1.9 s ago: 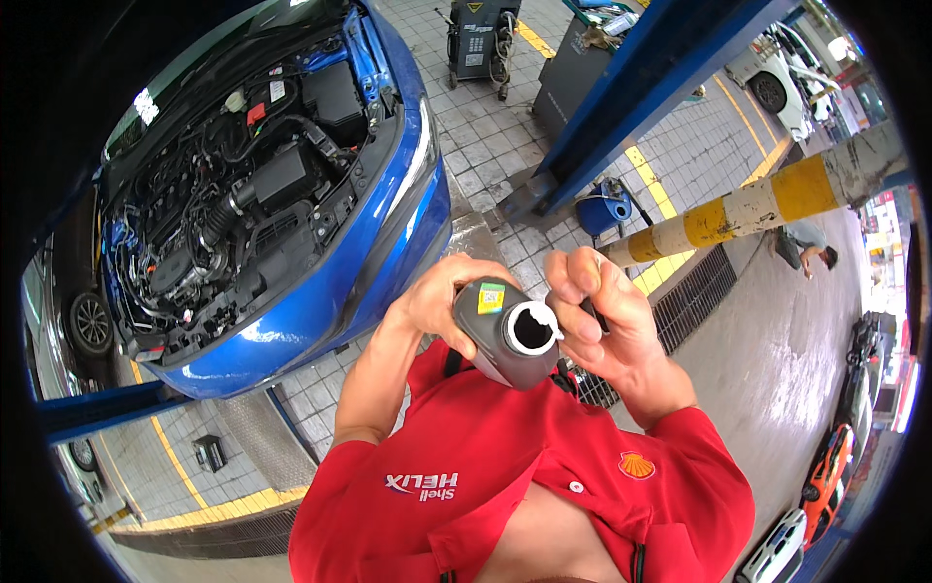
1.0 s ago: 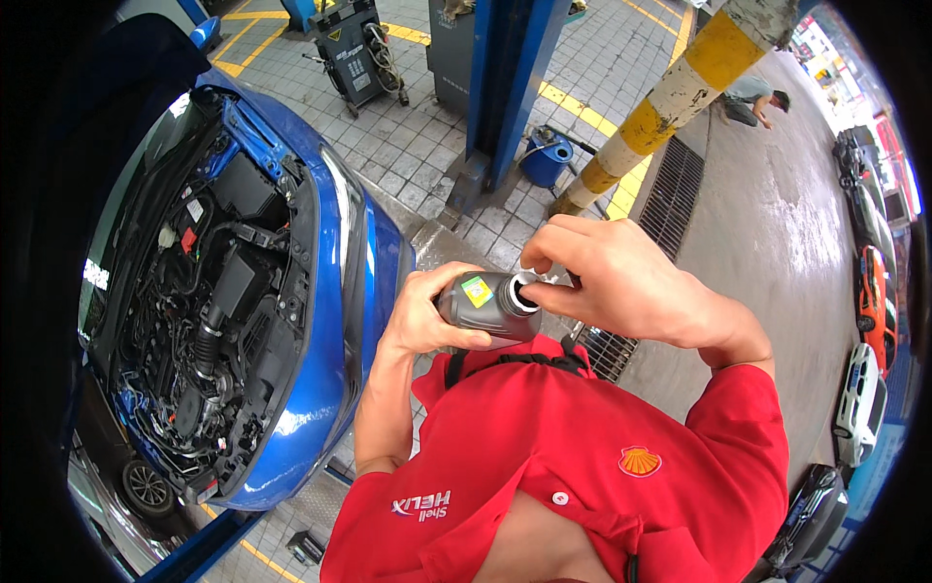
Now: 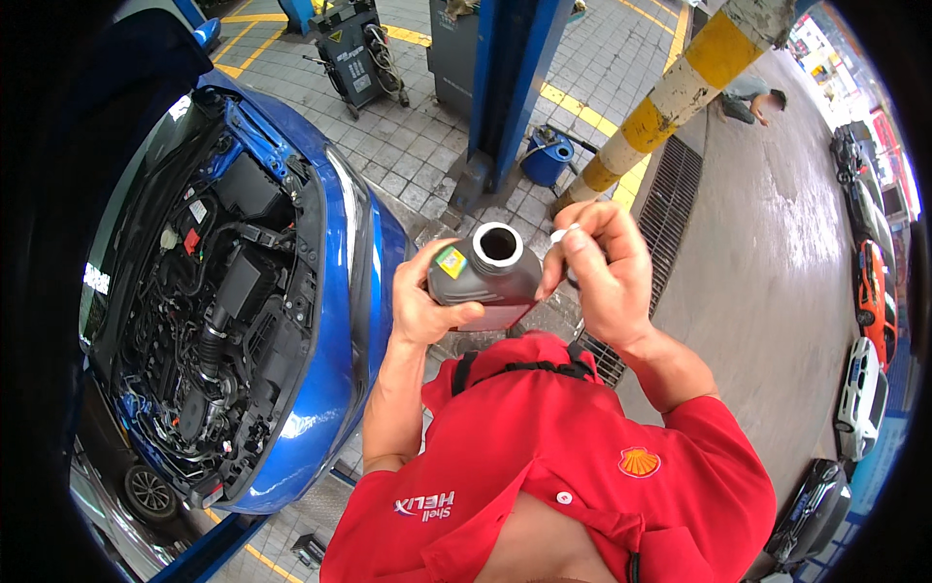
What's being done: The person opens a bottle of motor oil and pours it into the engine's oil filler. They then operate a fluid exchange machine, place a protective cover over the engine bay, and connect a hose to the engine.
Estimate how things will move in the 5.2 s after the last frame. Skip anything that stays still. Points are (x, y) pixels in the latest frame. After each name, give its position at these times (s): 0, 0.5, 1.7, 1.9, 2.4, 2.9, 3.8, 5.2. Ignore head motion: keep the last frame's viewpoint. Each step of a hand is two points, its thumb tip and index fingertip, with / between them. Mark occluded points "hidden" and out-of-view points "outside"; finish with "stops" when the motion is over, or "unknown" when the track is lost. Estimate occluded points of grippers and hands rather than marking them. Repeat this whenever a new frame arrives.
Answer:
dark grey plastic oil bottle: (486, 280) (400, 240) (229, 312) (207, 302) (190, 286) (174, 271) (161, 268) (167, 263)
small bottle cap with white liner: (571, 275) hidden (249, 156) (238, 173) (217, 157) (218, 161) (202, 169) (202, 169)
left hand: (482, 313)/(464, 243) (379, 274)/(356, 218) (211, 339)/(211, 343) (194, 322)/(194, 331) (179, 289)/(181, 318) (167, 267)/(171, 299) (160, 262)/(159, 284) (166, 255)/(166, 273)
right hand: (568, 234)/(574, 231) (635, 237)/(631, 245) (246, 169)/(241, 158) (240, 181)/(232, 171) (217, 164)/(207, 157) (223, 164)/(209, 159) (210, 209)/(201, 196) (209, 212)/(200, 196)

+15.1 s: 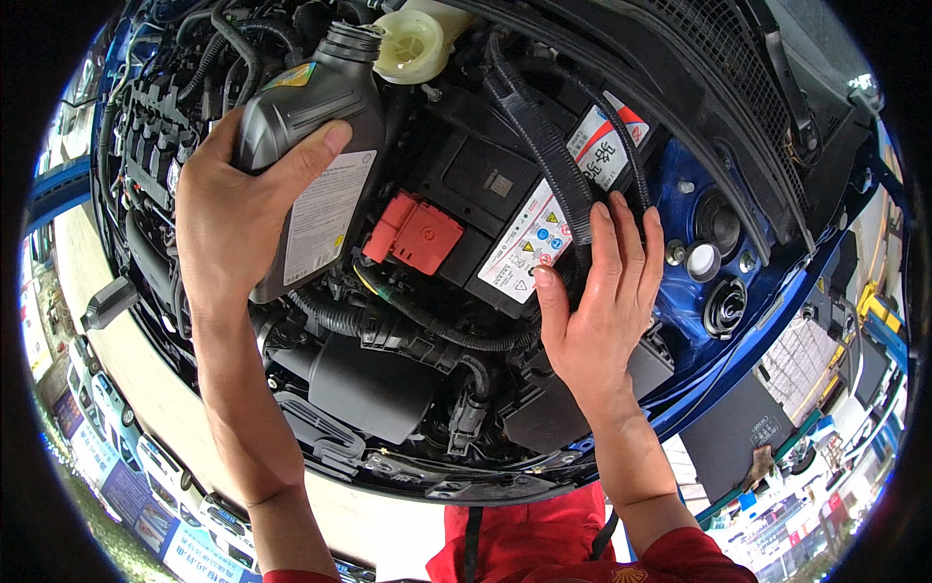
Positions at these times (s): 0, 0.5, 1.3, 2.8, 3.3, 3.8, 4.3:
dark grey plastic oil bottle: (310, 138) (310, 139) (310, 137) (236, 168) (235, 481) (535, 570) outside
left hand: (338, 132)/(293, 123) (340, 134)/(290, 125) (342, 130)/(290, 123) (202, 174)/(168, 157) (239, 551)/(186, 469) outside/(496, 567) outside

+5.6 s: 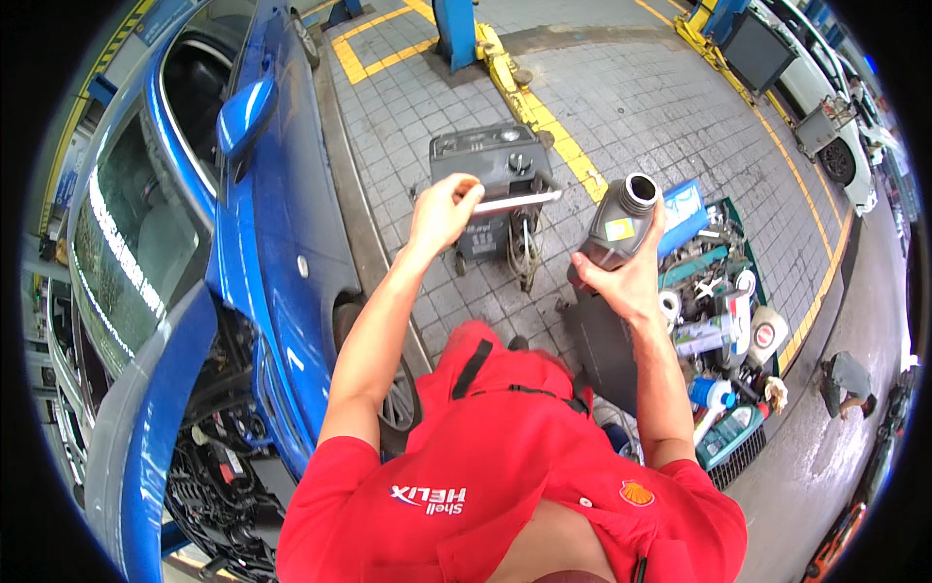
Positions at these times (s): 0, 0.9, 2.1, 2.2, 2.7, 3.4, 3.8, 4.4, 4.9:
dark grey plastic oil bottle: (619, 226) (581, 165) (560, 174) stops
round black machine filler cap: (518, 162) (515, 159) (466, 169) stops
left hand: (481, 193)/(474, 184) (521, 174)/(508, 150) (525, 211)/(508, 211) stops
right hand: (576, 259)/(657, 190) (573, 190)/(594, 139) (576, 197)/(553, 149) stops

